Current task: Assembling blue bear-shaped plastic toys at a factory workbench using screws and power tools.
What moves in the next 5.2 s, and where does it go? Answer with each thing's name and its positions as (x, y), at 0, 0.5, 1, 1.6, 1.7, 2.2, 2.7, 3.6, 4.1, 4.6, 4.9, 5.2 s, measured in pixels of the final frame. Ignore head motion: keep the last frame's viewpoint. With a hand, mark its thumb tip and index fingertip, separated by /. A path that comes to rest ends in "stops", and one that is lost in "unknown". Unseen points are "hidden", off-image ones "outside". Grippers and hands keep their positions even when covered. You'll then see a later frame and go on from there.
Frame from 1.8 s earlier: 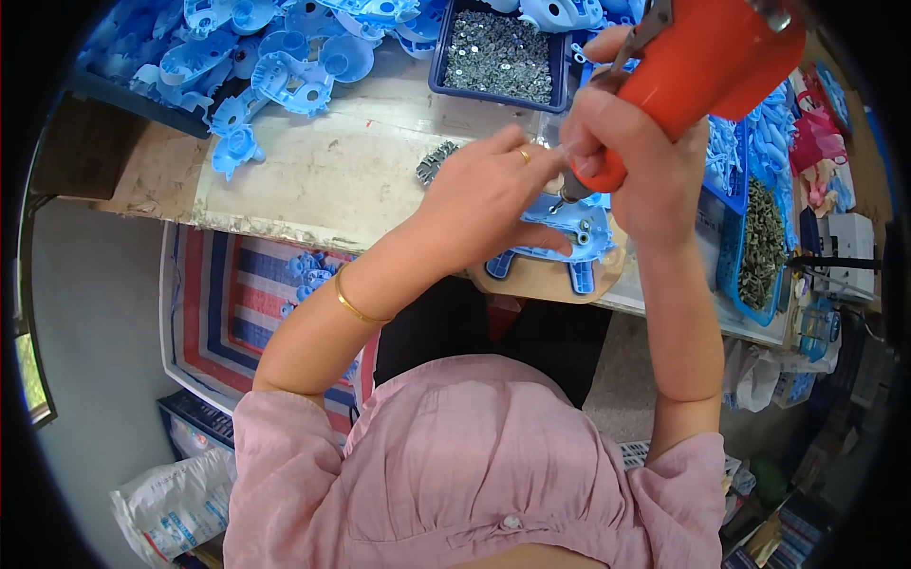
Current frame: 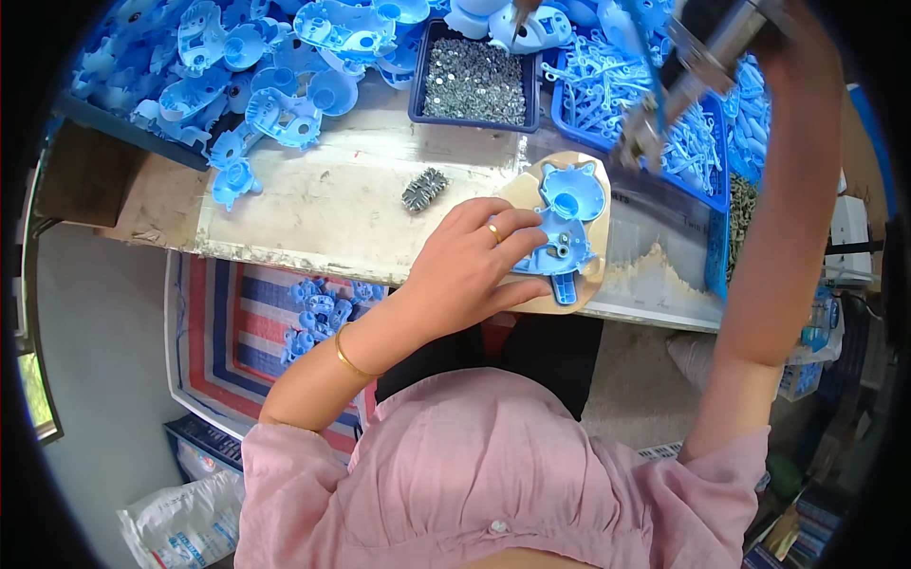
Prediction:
black and silver pneumatic tool: hidden (686, 177) (738, 116) outside stops
blue bear shell with legs: (558, 239) (558, 236) (570, 239) (277, 333) (319, 321) hidden hidden hidden hidden hidden hidden hidden
tan bear-shaped jig: (555, 242) (546, 247) (542, 240) (530, 235) (530, 235) (544, 220) (536, 238) stops
blue plastic hind leg: hidden hidden hidden hidden hidden (699, 218) (618, 245) (489, 250) (468, 263) stops
blue bear body shell: (353, 28) (353, 28) (353, 28) (353, 28) (353, 28) (353, 28) (353, 28) (353, 28) (353, 28) (463, 152) (533, 224) (537, 232)
left hand: (540, 288)/(541, 238) (547, 281)/(544, 258) (541, 281)/(542, 268) (281, 372)/(265, 305) (309, 355)/(298, 283) (590, 282)/(613, 228) (524, 277)/(552, 245) (494, 298)/(498, 262) (292, 58)/(316, 28) (366, 202)/(400, 170) (483, 276)/(499, 243) (489, 287)/(492, 216)

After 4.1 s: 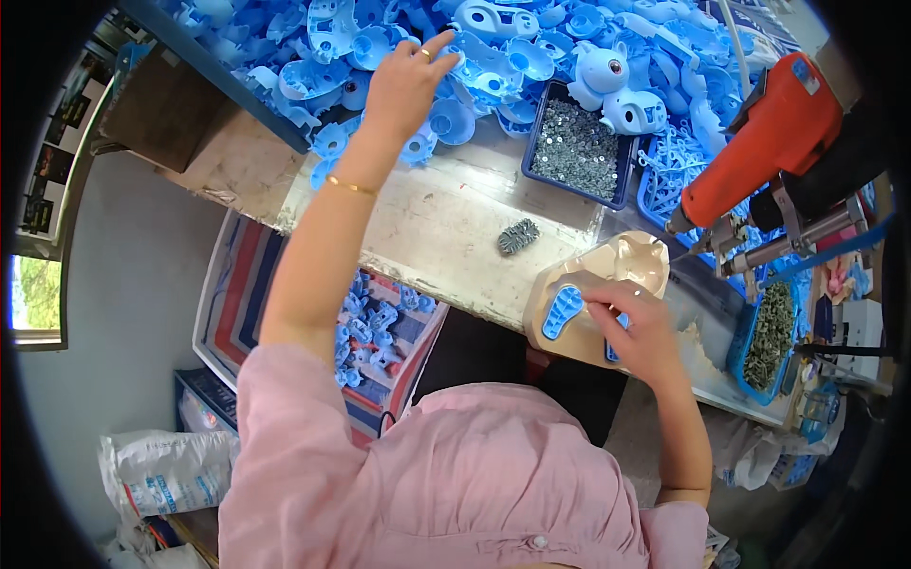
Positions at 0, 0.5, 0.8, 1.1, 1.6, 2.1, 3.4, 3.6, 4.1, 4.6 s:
blue bear body shell: (487, 68) (572, 222) (604, 289) (604, 296) (608, 304) (615, 306) (609, 293) stops
thin blue plastic link rod: hidden hidden hidden hidden hidden hidden (632, 318) (653, 321) (630, 308) (634, 320)
small metal spring: hidden hidden hidden hidden hidden hidden hidden (694, 326) (648, 311) (647, 317)
left hand: (423, 75)/(452, 54) (479, 238)/(519, 222) (553, 323)/(576, 300) (553, 333)/(574, 275) (568, 325)/(596, 278) (584, 315)/(613, 278) (636, 322)/(630, 314) (658, 324)/(648, 314) (642, 316)/(630, 298) (643, 331)/(637, 312)
right hand: (597, 307)/(590, 296) (614, 313)/(617, 288) (595, 335)/(590, 311) (598, 340)/(585, 314) (693, 260)/(696, 253) (747, 247)/(747, 246) (771, 316)/(767, 314) (706, 312)/(702, 306) (658, 307)/(656, 299) (656, 319)/(649, 307)

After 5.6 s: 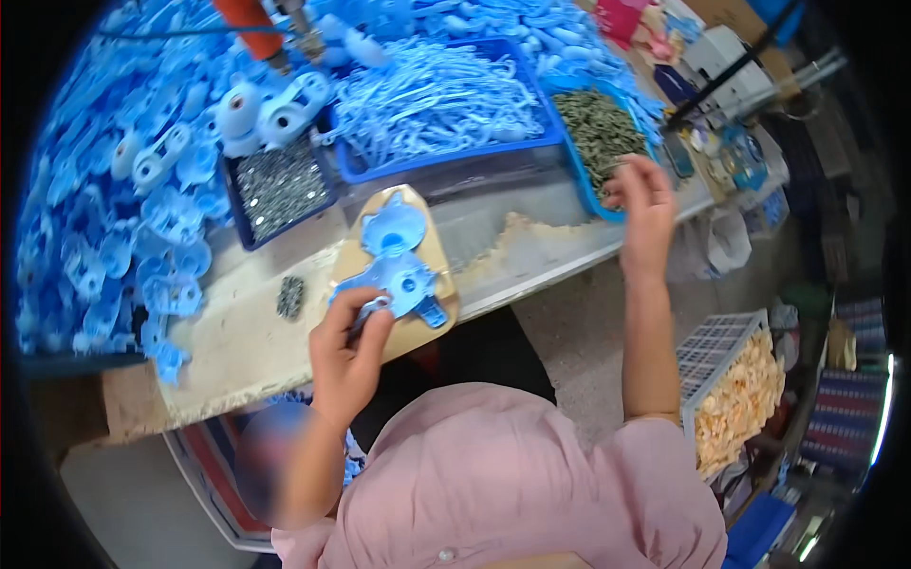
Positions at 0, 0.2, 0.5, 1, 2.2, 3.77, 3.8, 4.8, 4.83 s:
thin blue plastic link rod: (373, 304) (390, 297) (402, 298) (422, 296) (442, 275) (385, 286) (386, 286) (380, 294) (380, 294)
small metal spring: (615, 185) (705, 213) hidden hidden hidden hidden hidden hidden hidden
small metal spring: hidden hidden hidden hidden (491, 241) (419, 267) (419, 268) hidden hidden
left hand: (389, 310)/(384, 299) (402, 301)/(400, 295) (412, 303)/(408, 297) (431, 300)/(429, 288) (460, 279)/(444, 263) (376, 301)/(360, 279) (376, 301)/(360, 281) (323, 230)/(311, 236) (309, 217)/(298, 224)
right hand: (623, 174)/(621, 165) (711, 197)/(708, 196) (707, 190)/(705, 189) (708, 166)/(708, 159) (501, 221)/(491, 209) (421, 268)/(424, 252) (421, 268)/(423, 251) (235, 90)/(230, 30) (240, 80)/(231, 11)

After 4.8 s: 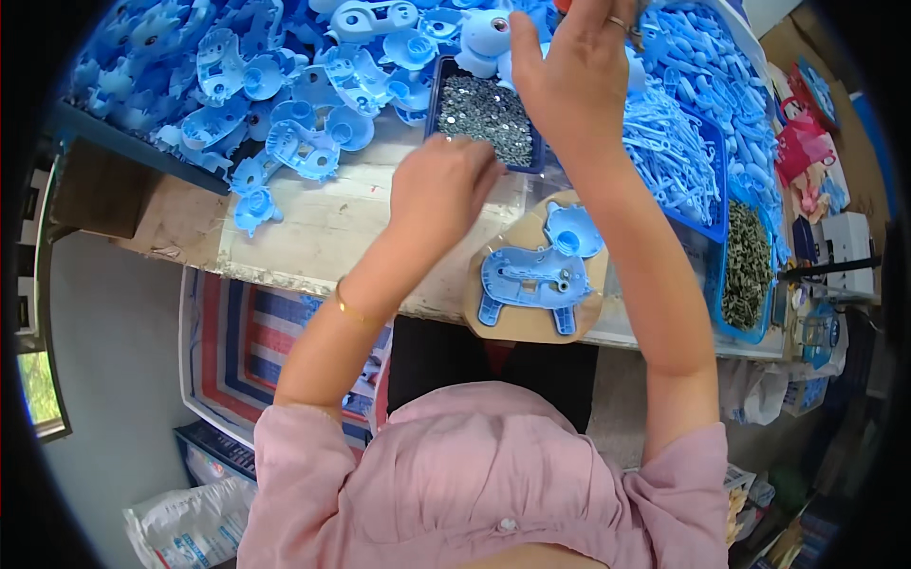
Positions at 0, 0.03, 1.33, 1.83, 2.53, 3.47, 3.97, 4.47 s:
orange electric screwdriver: (564, 6) (564, 6) (642, 96) (662, 117) (642, 129) (589, 162) (558, 75) (558, 75)
black and silver pneumatic tool: (632, 119) (632, 119) (632, 119) (632, 119) (632, 119) (632, 119) (632, 119) (706, 142)
blue bear body shell: (541, 273) (541, 273) (541, 273) (541, 273) (541, 273) (522, 278) (543, 274) (560, 270)
small silver screw: hidden hidden (543, 222) (537, 246) (538, 251) hidden hidden hidden
left hand: (505, 188)/(488, 186) (494, 169)/(480, 167) (543, 240)/(531, 224) (532, 256)/(523, 239) (535, 276)/(530, 252) (516, 296)/(514, 230) (516, 295)/(503, 216) (549, 323)/(554, 280)
right hand: (533, 18)/outside (536, 13)/outside (544, 114)/(558, 75) (594, 132)/(587, 75) (561, 161)/(553, 111) (507, 199)/(513, 199) (757, 156)/(764, 98) (717, 35)/outside

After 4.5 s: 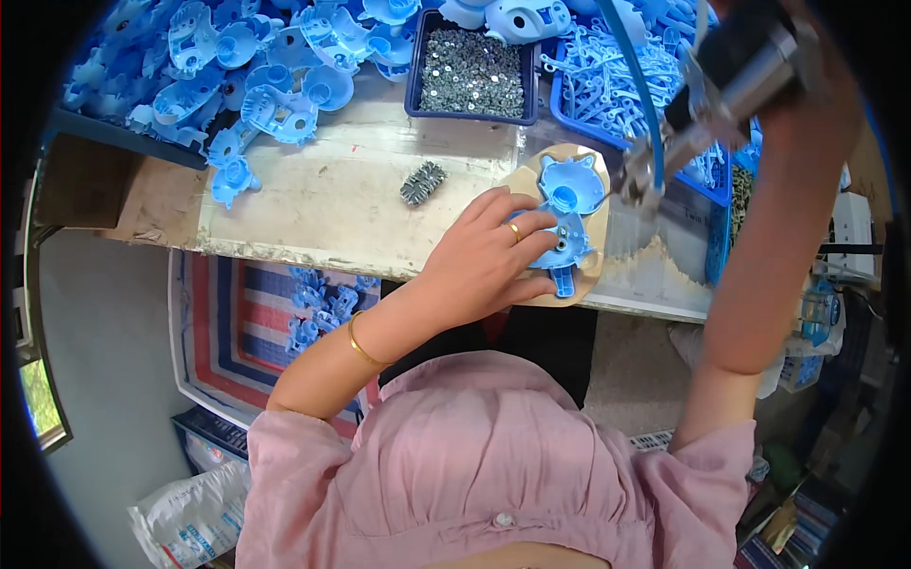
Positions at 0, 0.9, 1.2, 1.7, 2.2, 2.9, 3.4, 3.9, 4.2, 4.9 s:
black and silver pneumatic tool: (719, 92) (698, 105) (563, 3) stops
tan bear-shaped jig: (548, 235) (539, 228) (573, 224) (573, 224) (564, 213) (532, 232) stops
blue plastic front leg: (564, 282) (564, 282) (472, 353) hidden hidden hidden hidden hidden hidden hidden
blue bear body shell: (558, 230) (551, 227) (492, 258) hidden hidden hidden hidden hidden hidden hidden
blue plastic hind leg: hidden hidden hidden hidden hidden hidden (600, 177) (504, 245) (485, 255) (480, 265)
blue bear body shell: (229, 164) (229, 164) (229, 164) (229, 164) (229, 164) (229, 164) (229, 164) (229, 164) (227, 177) (536, 162)
left hand: (547, 287)/(552, 240) (542, 279)/(542, 264) (452, 319)/(447, 297) (363, 302)/(359, 240) (558, 298)/(584, 263) (556, 307)/(579, 267) (537, 322)/(549, 294) (238, 199)/(224, 184) (222, 214)/(215, 207) (409, 193)/(427, 164)

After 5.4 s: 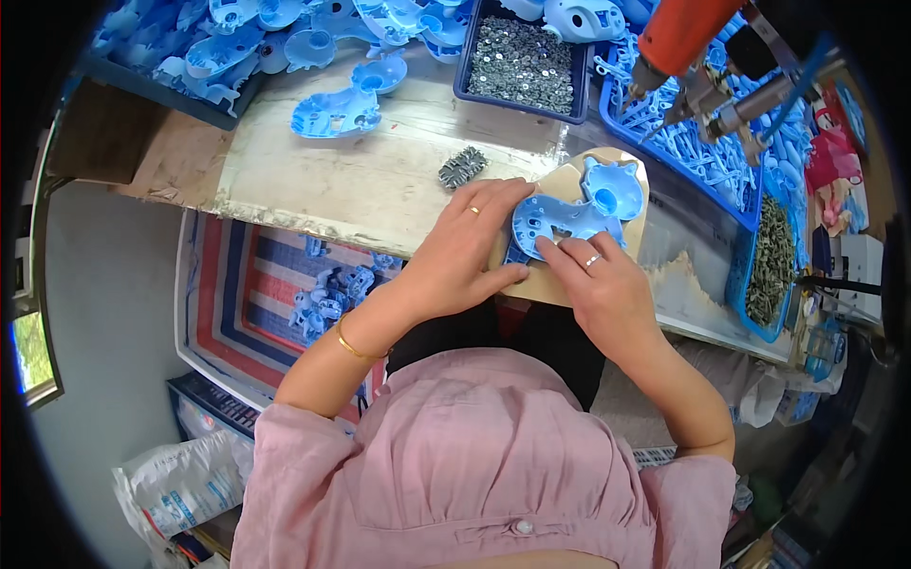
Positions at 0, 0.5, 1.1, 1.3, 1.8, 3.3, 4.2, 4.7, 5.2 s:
blue bear body shell: (572, 218) (576, 220) (583, 232) (590, 234) (582, 228) stops
thin blue plastic link rod: hidden hidden hidden (754, 140) (580, 249) (595, 263) (586, 230) (567, 229) (564, 237)
small metal spring: hidden hidden hidden hidden hidden (621, 254) (620, 233) (600, 232) (591, 246)
left hand: (517, 272)/(530, 186) (534, 274)/(565, 204) (543, 260)/(569, 200) (561, 254)/(587, 197) (596, 217)/(605, 237) (601, 266)/(589, 254) (580, 252)/(577, 205) (544, 237)/(550, 198) (537, 236)/(541, 217)
right hand: (573, 278)/(546, 242) (568, 276)/(546, 249) (728, 125)/(736, 124) (767, 139)/(762, 131) (666, 271)/(671, 257) (624, 249)/(616, 246) (620, 236)/(621, 217) (598, 233)/(605, 218) (597, 248)/(595, 234)

